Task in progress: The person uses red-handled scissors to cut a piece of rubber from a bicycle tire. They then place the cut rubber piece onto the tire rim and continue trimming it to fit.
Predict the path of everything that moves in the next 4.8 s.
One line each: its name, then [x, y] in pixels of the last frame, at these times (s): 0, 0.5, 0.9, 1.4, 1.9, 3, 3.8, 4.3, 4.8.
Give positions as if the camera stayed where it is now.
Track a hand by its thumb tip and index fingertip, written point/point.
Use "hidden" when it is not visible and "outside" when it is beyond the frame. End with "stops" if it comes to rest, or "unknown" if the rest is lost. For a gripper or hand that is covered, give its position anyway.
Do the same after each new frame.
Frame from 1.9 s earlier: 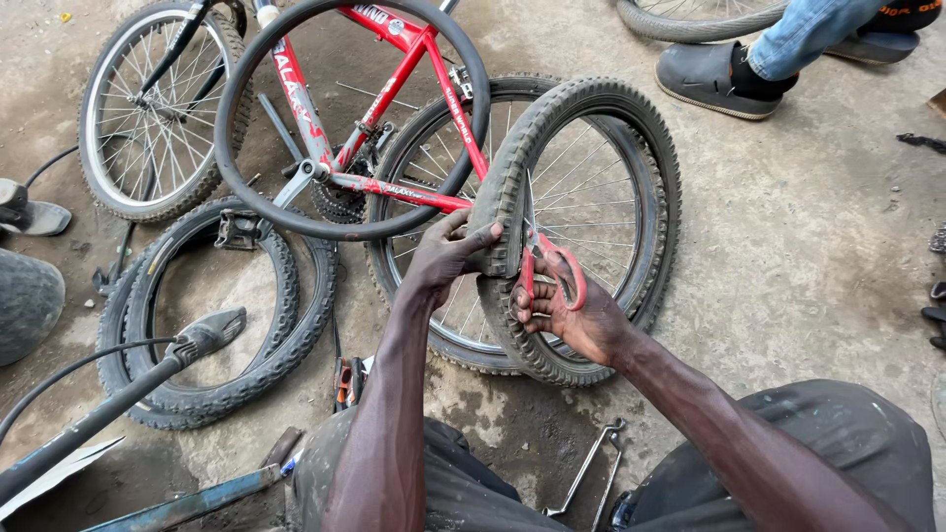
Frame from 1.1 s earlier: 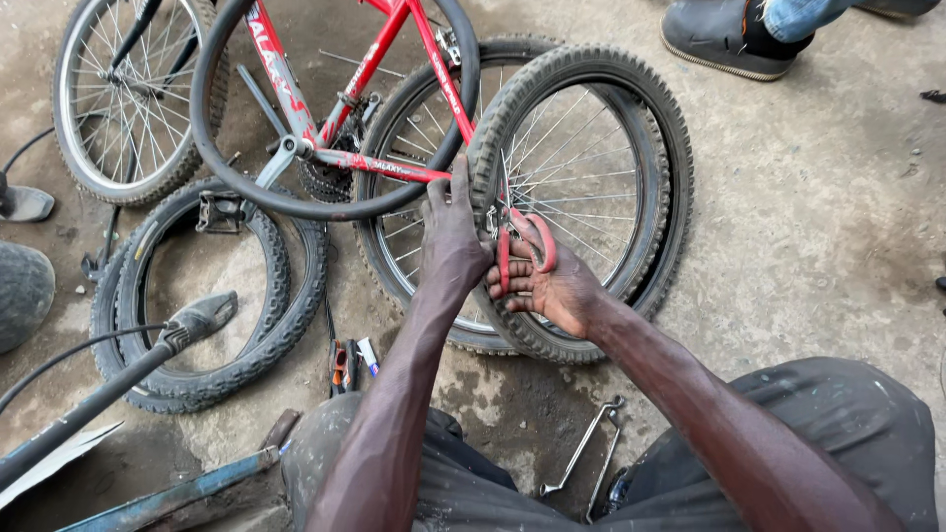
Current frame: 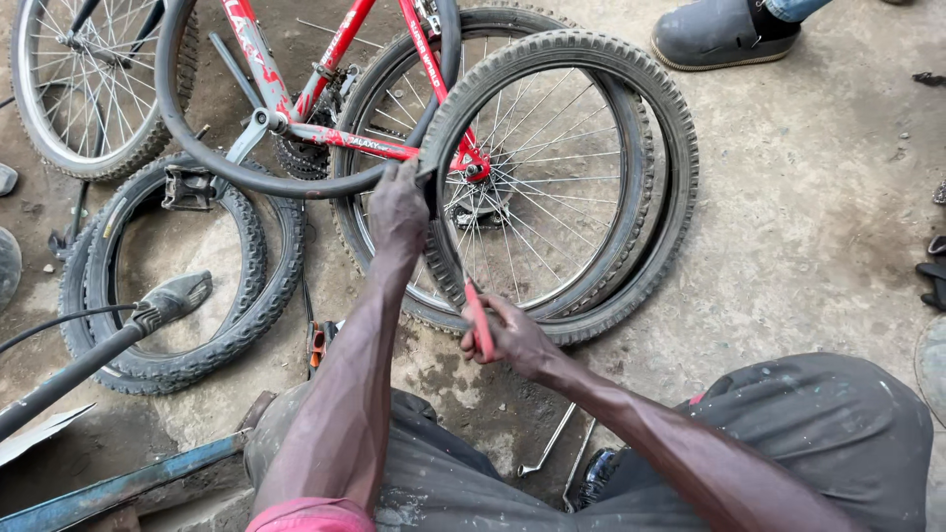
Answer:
red-handled scissors: [476, 312] [523, 251] [567, 253] [564, 249] [568, 235] [528, 202] [548, 211] [511, 263] [514, 254]
worn grey knobby bicycle tire: [559, 188] [547, 230] [575, 237] [549, 234] [562, 232] [551, 233] [558, 220] [558, 248] [567, 259]
left hand: [425, 176]/[418, 162] [433, 203]/[440, 185] [473, 191]/[471, 159] [472, 179]/[463, 163] [466, 183]/[464, 162] [470, 173]/[461, 172] [469, 176]/[456, 179] [475, 208]/[467, 205] [494, 228]/[487, 223]
right hand: [471, 315]/[465, 304] [526, 262]/[509, 258] [578, 263]/[544, 266] [602, 250]/[540, 267] [608, 234]/[549, 261] [549, 193]/[507, 239] [567, 211]/[531, 245] [537, 267]/[468, 278] [541, 253]/[466, 268]

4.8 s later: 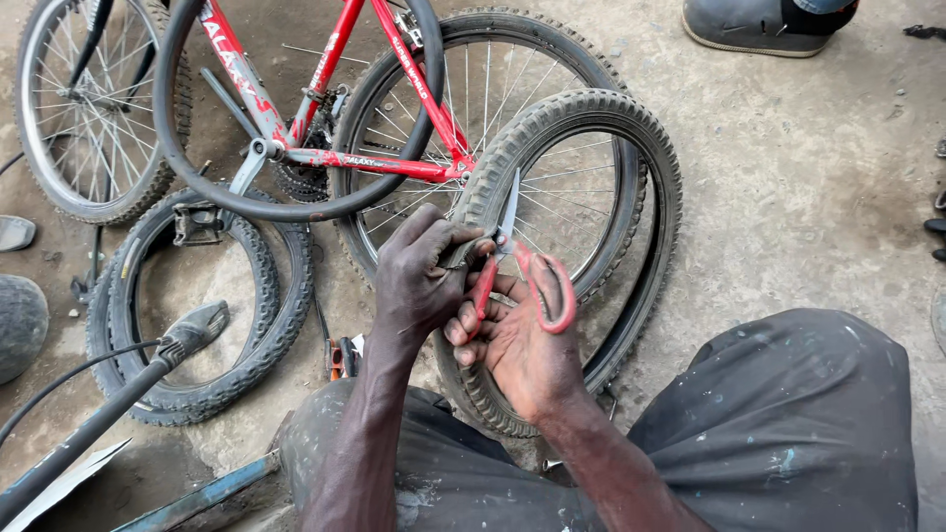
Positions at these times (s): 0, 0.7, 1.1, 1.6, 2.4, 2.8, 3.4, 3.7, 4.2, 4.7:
red-handled scissors: [510, 260] [517, 258] [530, 253] [532, 255] [552, 268] [563, 263] [539, 249] [553, 262] [568, 274] [555, 182]
worn grey knobby bicycle tire: [562, 260] [572, 259] [577, 248] [576, 250] [581, 259] [584, 264] [590, 268] [595, 271] [593, 273] [567, 237]
left hand: [488, 237]/[481, 233] [501, 243]/[491, 245] [501, 245]/[491, 247] [498, 255]/[487, 253] [509, 268]/[498, 267] [511, 286]/[507, 276] [501, 255]/[487, 259] [521, 263]/[505, 270] [496, 251]/[488, 252] [454, 205]/[428, 176]
right hand: [536, 257]/[466, 278] [536, 251]/[483, 283] [558, 247]/[489, 281] [559, 247]/[497, 283] [576, 268]/[541, 256] [589, 250]/[544, 294] [565, 227]/[514, 274] [574, 250]/[529, 279] [579, 275]/[548, 294] [551, 192]/[540, 197]

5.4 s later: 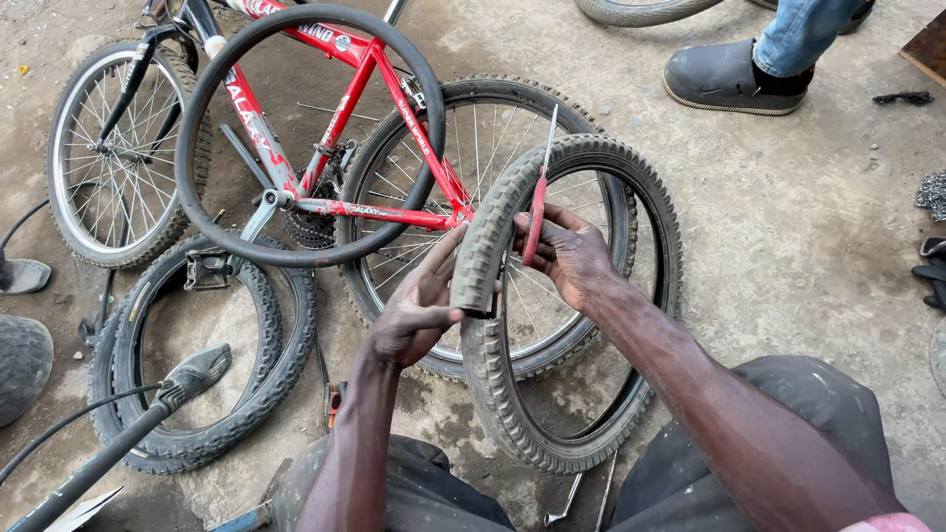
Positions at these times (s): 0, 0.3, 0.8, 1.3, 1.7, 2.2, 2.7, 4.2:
red-handled scissors: [540, 195] [538, 199] [579, 185] [500, 200] [511, 219] [504, 214] [484, 205] [449, 239]
worn grey knobby bicycle tire: [568, 301] [565, 301] [565, 316] [554, 319] [576, 326] [611, 347] [604, 351] [558, 328]
left hand: [468, 325]/[467, 227] [448, 248]/[470, 228] [498, 305]/[503, 290] [477, 302]/[473, 295] [500, 318]/[480, 308] [529, 324]/[529, 326] [518, 354]/[509, 324] [479, 305]/[441, 257]
right hand: [518, 215]/[527, 209] [519, 221]/[526, 217] [573, 218]/[568, 179] [501, 239]/[502, 187] [512, 256]/[513, 206] [507, 243]/[512, 201] [492, 237]/[504, 198] [473, 264]/[445, 254]

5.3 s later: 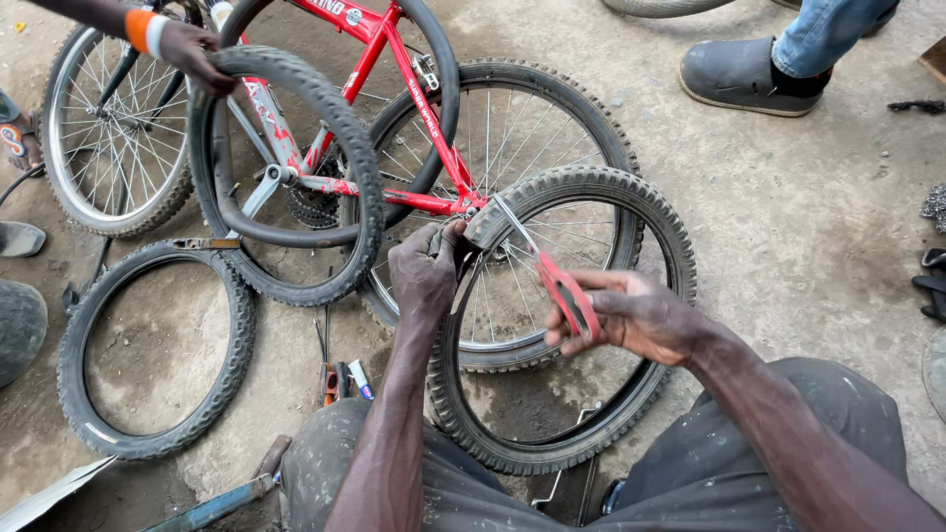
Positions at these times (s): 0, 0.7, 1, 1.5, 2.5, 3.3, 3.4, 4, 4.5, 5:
red-handled scissors: [550, 275] [557, 305] [541, 293] [531, 294] [547, 289] [530, 275] [522, 274] [500, 284] [483, 279] [475, 291]
worn grey knobby bicycle tire: [563, 319] [571, 316] [575, 313] [566, 306] [565, 305] [561, 304] [559, 305] [527, 299] stops
left hand: [460, 221]/[460, 239] [468, 228]/[457, 245] [484, 233]/[468, 248] [468, 234]/[458, 250] [478, 252]/[469, 266] [474, 255]/[456, 281] [468, 257]/[454, 284] [421, 251]/[431, 285] [413, 246]/[348, 248] [413, 272]/[440, 291]
right hand: [590, 301]/[545, 287] [588, 301]/[546, 341] [566, 286]/[521, 327] [550, 298]/[517, 326] [563, 305]/[543, 305] [539, 275]/[522, 302] [532, 272]/[519, 304] [516, 289]/[492, 308] [502, 291]/[487, 286] [488, 310]/[481, 289]

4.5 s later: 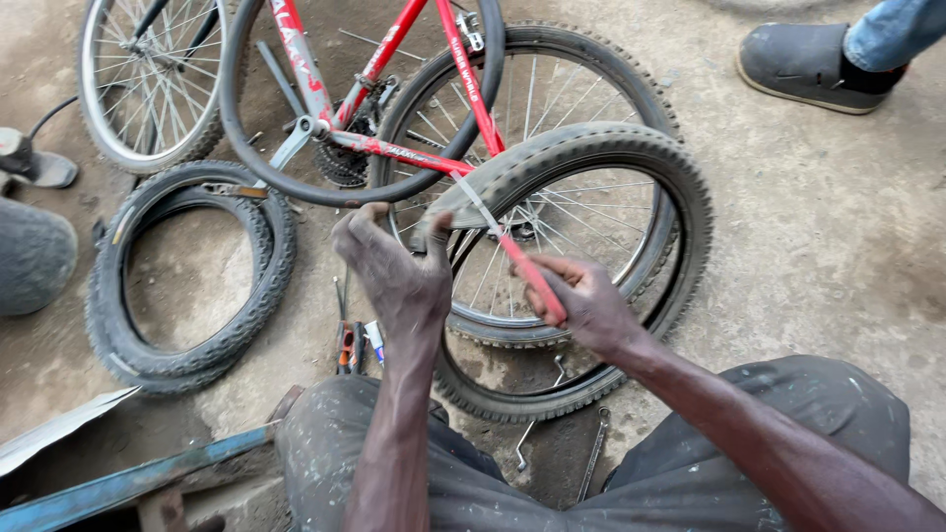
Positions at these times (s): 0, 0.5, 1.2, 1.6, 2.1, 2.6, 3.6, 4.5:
red-handled scissors: [514, 254] [505, 265] [539, 273] [552, 272] [550, 287] [566, 322] [573, 281] [562, 294]
worn grey knobby bicycle tire: [565, 272] [561, 274] [587, 294] [570, 302] [564, 300] [547, 290] stops
left hand: [450, 212]/[381, 207] [441, 240]/[466, 262] [481, 224]/[476, 215] [488, 243]/[492, 229] [485, 232]/[484, 239] [499, 248]/[493, 232] [502, 231]/[506, 225] [514, 228]/[507, 218]
right hand: [534, 268]/[517, 261] [517, 286]/[511, 264] [558, 296]/[539, 294] [562, 277]/[549, 299] [567, 307]/[537, 297] [553, 356]/[546, 319] [573, 307]/[562, 293] [555, 322]/[543, 302]

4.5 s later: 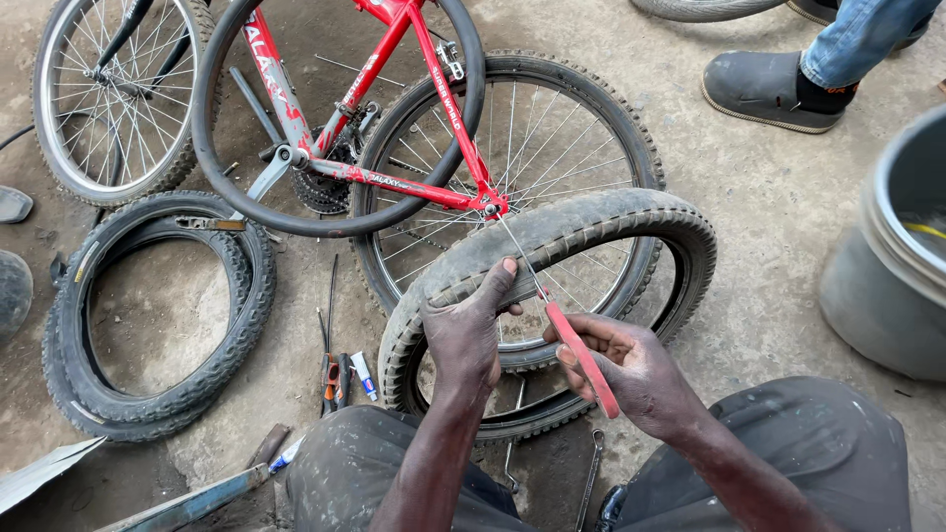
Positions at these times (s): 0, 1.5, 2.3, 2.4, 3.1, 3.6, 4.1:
red-handled scissors: [562, 325] [768, 134] [583, 418] [583, 425] [579, 448] stops
worn grey knobby bicycle tire: [547, 316] [562, 114] [504, 248] [509, 252] [500, 262] [496, 260] [490, 260]

